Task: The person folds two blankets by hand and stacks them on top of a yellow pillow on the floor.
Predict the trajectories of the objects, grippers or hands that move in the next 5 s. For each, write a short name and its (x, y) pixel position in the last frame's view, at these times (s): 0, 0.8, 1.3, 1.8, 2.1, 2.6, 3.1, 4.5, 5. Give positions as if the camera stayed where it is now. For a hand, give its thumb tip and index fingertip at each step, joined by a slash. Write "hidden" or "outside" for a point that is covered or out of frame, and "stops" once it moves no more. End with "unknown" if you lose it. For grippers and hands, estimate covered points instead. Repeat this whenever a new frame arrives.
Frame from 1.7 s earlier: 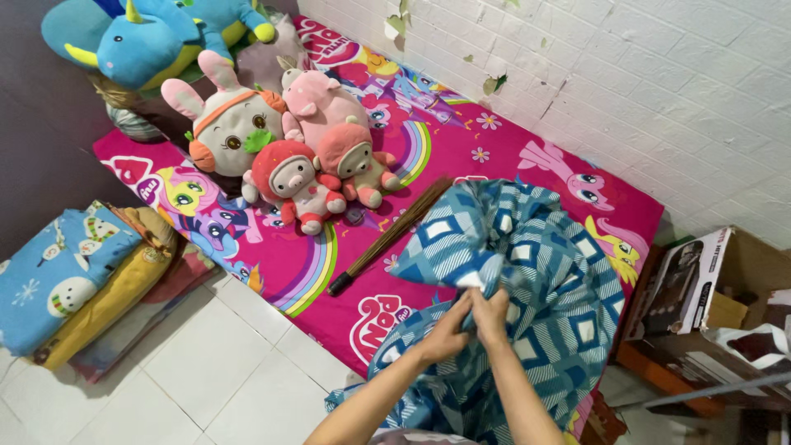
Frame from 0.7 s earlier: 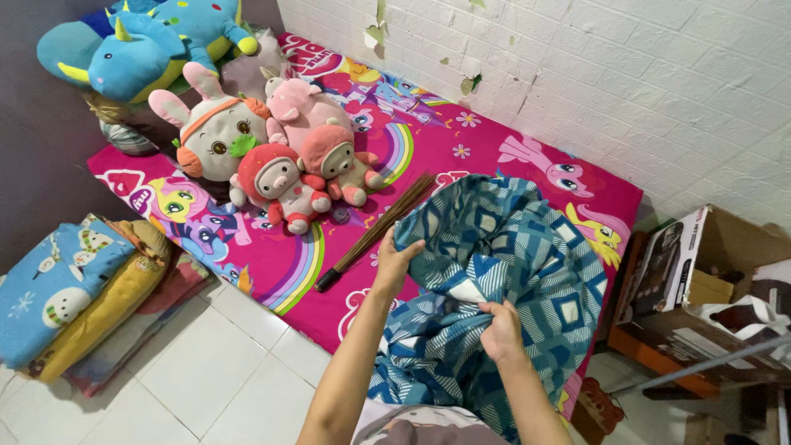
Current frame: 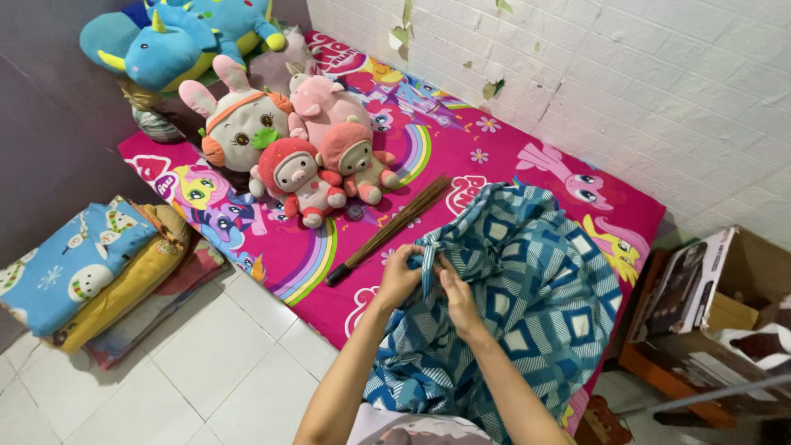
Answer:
blue and white geometric patterned blanket: (501, 309) (510, 310) (507, 307) (512, 309) (510, 311) (506, 314) (504, 316) (272, 420) outside
left hand: (430, 266)/(425, 251) (432, 276)/(445, 247) (437, 268)/(435, 256) (453, 266)/(450, 260) (459, 269)/(451, 256) (457, 275)/(461, 260) (459, 278)/(449, 264) (49, 436)/(30, 430) outside
right hand: (437, 273)/(434, 251) (453, 283)/(447, 272) (451, 287)/(453, 283) (457, 275)/(462, 271) (477, 254)/(480, 252) (472, 271)/(486, 213) (476, 246)/(471, 228) (180, 320)/(180, 321) (26, 400)/(15, 398)

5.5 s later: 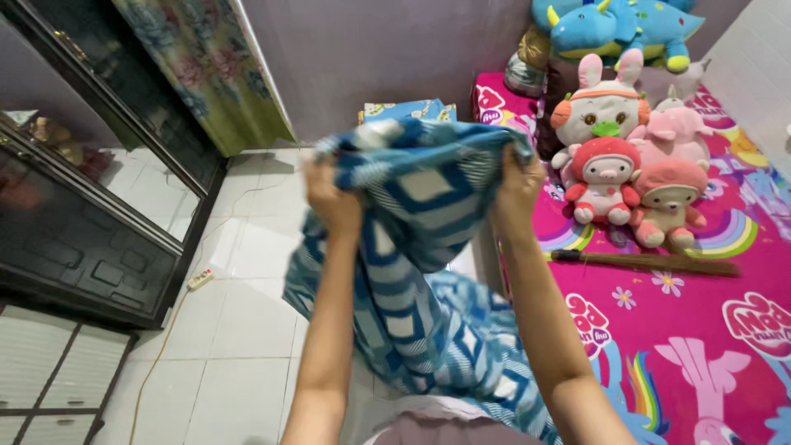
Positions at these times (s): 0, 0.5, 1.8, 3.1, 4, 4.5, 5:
blue and white geometric patterned blanket: (414, 266) (473, 313) (548, 297) (533, 248) (495, 293) (476, 297) (496, 285)
left hand: (346, 169)/(334, 154) (451, 310)/(456, 287) (473, 302)/(475, 294) (394, 207)/(398, 196) (503, 243)/(507, 232) (467, 260)/(469, 248) (407, 296)/(396, 289)
right hand: (505, 149)/(497, 149) (529, 214)/(522, 219) (764, 186)/(746, 202) (782, 209)/(761, 207) (540, 269)/(572, 203) (531, 240)/(524, 227) (608, 227)/(602, 207)

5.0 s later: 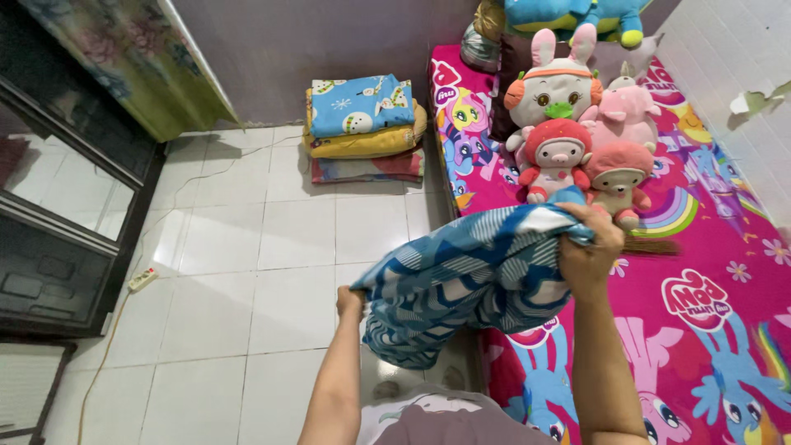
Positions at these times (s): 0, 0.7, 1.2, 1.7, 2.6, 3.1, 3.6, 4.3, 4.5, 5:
blue and white geometric patterned blanket: (457, 278) (372, 229) (386, 255) (416, 323) (456, 327) (446, 327) (433, 318) (434, 323) (433, 322) (441, 307)
left hand: (371, 285)/(360, 278) (141, 135)/(117, 116) (195, 174)/(183, 167) (378, 248)/(377, 252) (442, 298)/(465, 284) (448, 282)/(466, 252) (439, 248)/(445, 253) (472, 269)/(472, 257) (461, 267)/(467, 261) (420, 284)/(421, 267)
right hand: (565, 225)/(559, 204) (547, 214)/(549, 199) (508, 221)/(505, 212) (443, 329)/(422, 313) (530, 230)/(511, 222) (490, 229)/(493, 252) (491, 229)/(489, 222) (493, 219)/(481, 240) (478, 268)/(466, 229) (499, 272)/(498, 253)

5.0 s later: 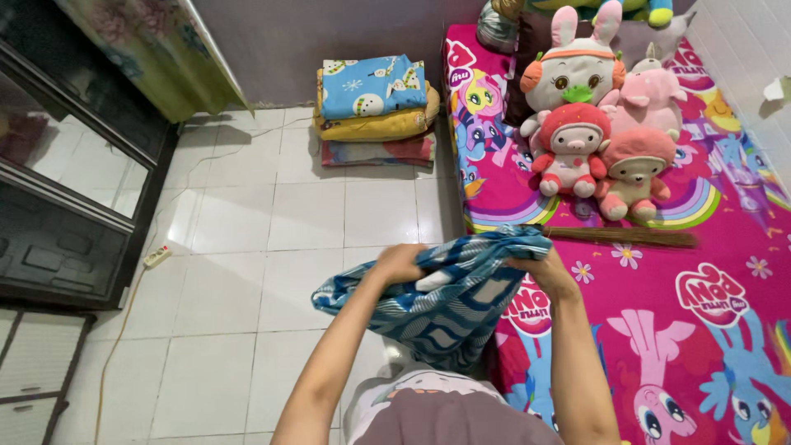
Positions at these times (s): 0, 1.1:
blue and white geometric patterned blanket: (445, 297) (443, 220)
left hand: (425, 274)/(426, 256) (319, 138)/(317, 108)
right hand: (506, 263)/(505, 243) (566, 233)/(569, 213)

